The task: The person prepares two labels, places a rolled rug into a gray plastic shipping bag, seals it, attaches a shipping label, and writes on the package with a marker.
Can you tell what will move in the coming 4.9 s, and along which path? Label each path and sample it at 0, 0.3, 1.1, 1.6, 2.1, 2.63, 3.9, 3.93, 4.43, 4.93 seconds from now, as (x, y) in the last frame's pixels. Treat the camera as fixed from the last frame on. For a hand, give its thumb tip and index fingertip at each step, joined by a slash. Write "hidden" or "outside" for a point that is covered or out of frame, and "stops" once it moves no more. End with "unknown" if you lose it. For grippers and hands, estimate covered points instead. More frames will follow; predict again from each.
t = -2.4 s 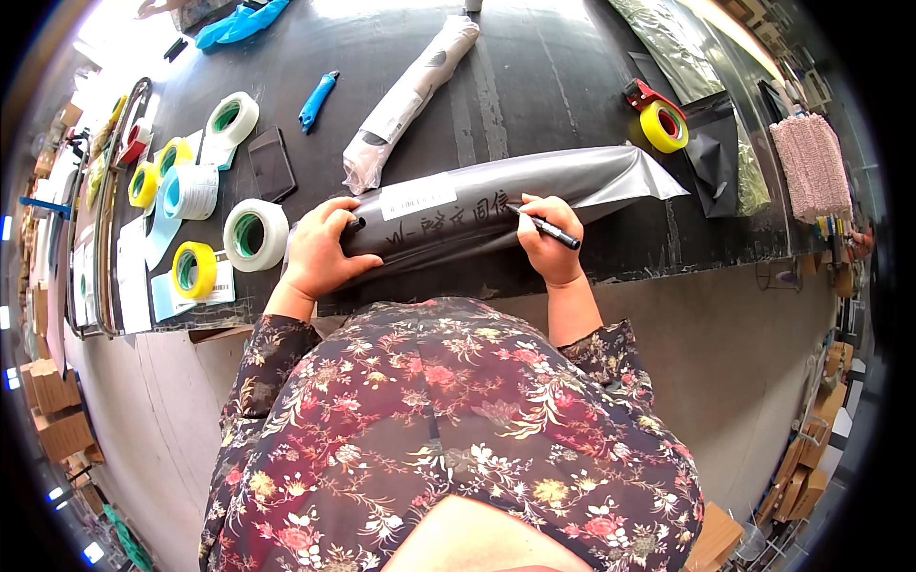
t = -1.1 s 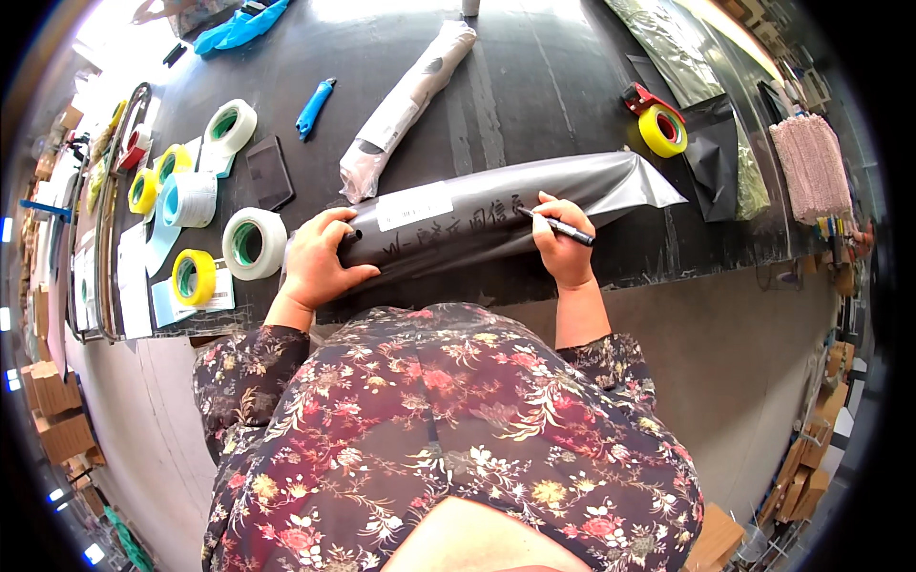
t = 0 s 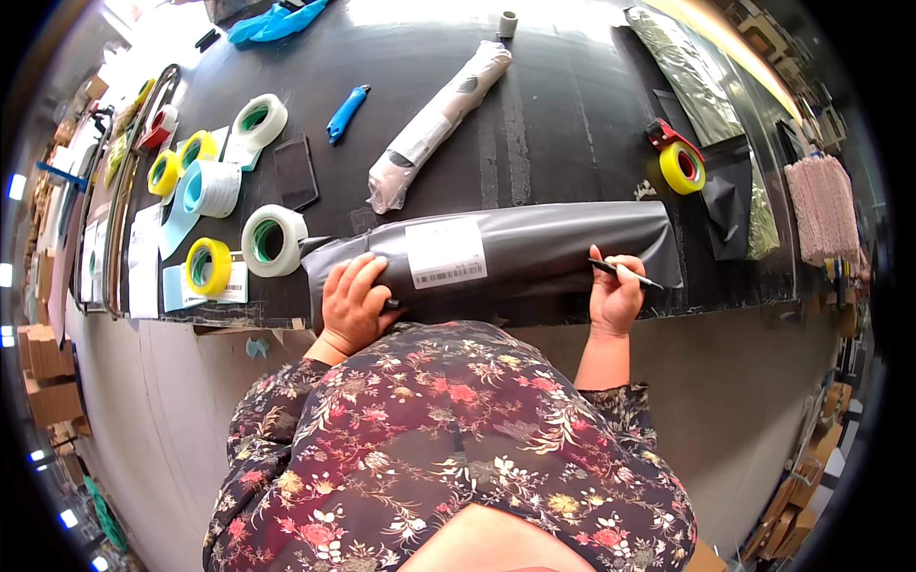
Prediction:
gray plastic shipping package: (490, 255) (485, 260) (505, 249) (503, 247) (504, 248) (506, 248) (438, 265) stops
black marker: (625, 273) (623, 282) (594, 259) (599, 261) (603, 263) (603, 267) (477, 257) (474, 256) (424, 245) (285, 197)
black marker cap: (391, 303) (395, 312) (373, 261) (371, 259) (371, 262) (372, 262) (430, 286) (428, 287) (393, 266) hidden
left hand: (399, 306)/(382, 296) (400, 310)/(385, 303) (382, 286)/(370, 259) (382, 285)/(368, 257) (382, 286)/(369, 258) (383, 286)/(370, 259) (435, 294)/(444, 303) (432, 293)/(441, 305) (389, 284)/(370, 273) (281, 243)/(271, 238)
right hand: (620, 267)/(618, 262) (615, 274)/(613, 269) (574, 248)/(577, 246) (581, 246)/(585, 242) (582, 251)/(585, 248) (584, 253)/(587, 253) (472, 255)/(467, 249) (468, 254)/(464, 249) (409, 242)/(406, 247) (393, 253)/(378, 245)

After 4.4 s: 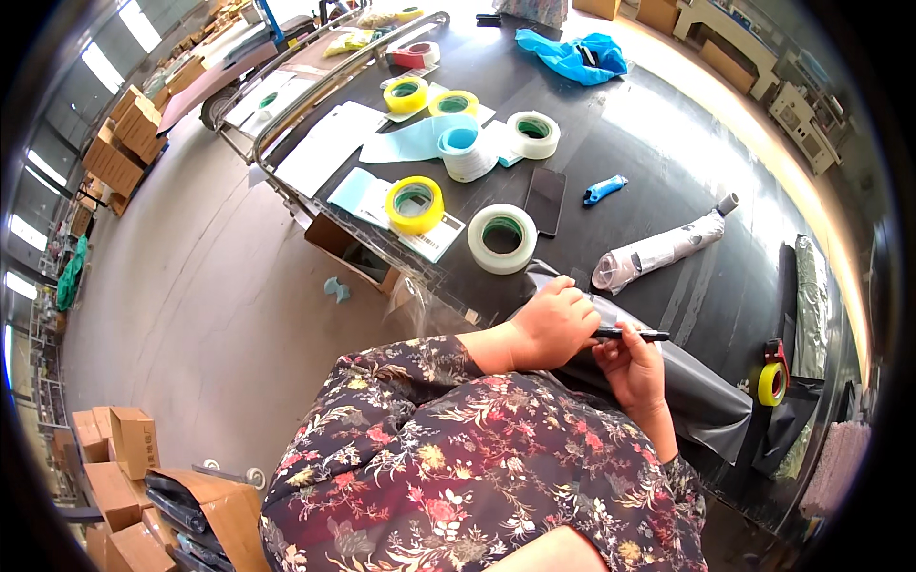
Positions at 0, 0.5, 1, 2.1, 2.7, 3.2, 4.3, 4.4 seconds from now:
gray plastic shipping package: (651, 360) (651, 360) (651, 360) (694, 323) (687, 283) (694, 275) stops
black marker: (634, 335) (553, 220) (479, 217) hidden hidden hidden (483, 215) (483, 215)
rolled rug in clear wrap: (661, 249) (661, 249) (661, 249) (661, 249) (666, 247) (656, 252) (613, 293) (613, 304)
left hand: (590, 343)/(584, 326) (527, 249)/(521, 238) (463, 237)/(456, 227) (562, 377)/(573, 322) (619, 266)/(622, 229) (628, 300)/(615, 267) (546, 356)/(557, 331) (521, 349)/(532, 328)
right hand: (626, 325)/(620, 327) (614, 325)/(600, 310) (692, 391)/(690, 380) (725, 328)/(724, 321) (712, 259)/(722, 256) (660, 324)/(693, 302) (621, 317)/(662, 295) (606, 316)/(644, 292)

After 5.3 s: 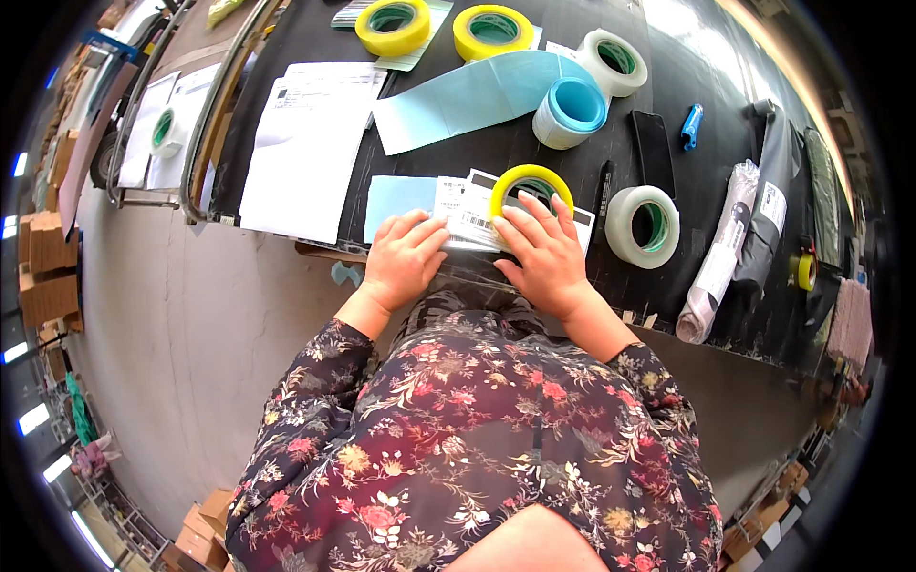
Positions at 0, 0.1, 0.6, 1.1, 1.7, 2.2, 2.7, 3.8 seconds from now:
yellow tape roll: (531, 199) (529, 198) (542, 202) (543, 199) (568, 176) (568, 173) (533, 181) (505, 207)
left hand: (439, 255)/(445, 232) (439, 255)/(443, 233) (435, 257)/(430, 231) (434, 256)/(429, 231) (429, 253)/(427, 228) (428, 252)/(427, 228) (433, 252)/(430, 228) (419, 236)/(416, 216)
right hand: (507, 257)/(499, 225) (508, 244)/(501, 212) (531, 245)/(522, 213) (539, 244)/(532, 204) (576, 195)/(575, 155) (574, 188)/(571, 151) (530, 224)/(527, 180) (546, 249)/(556, 208)

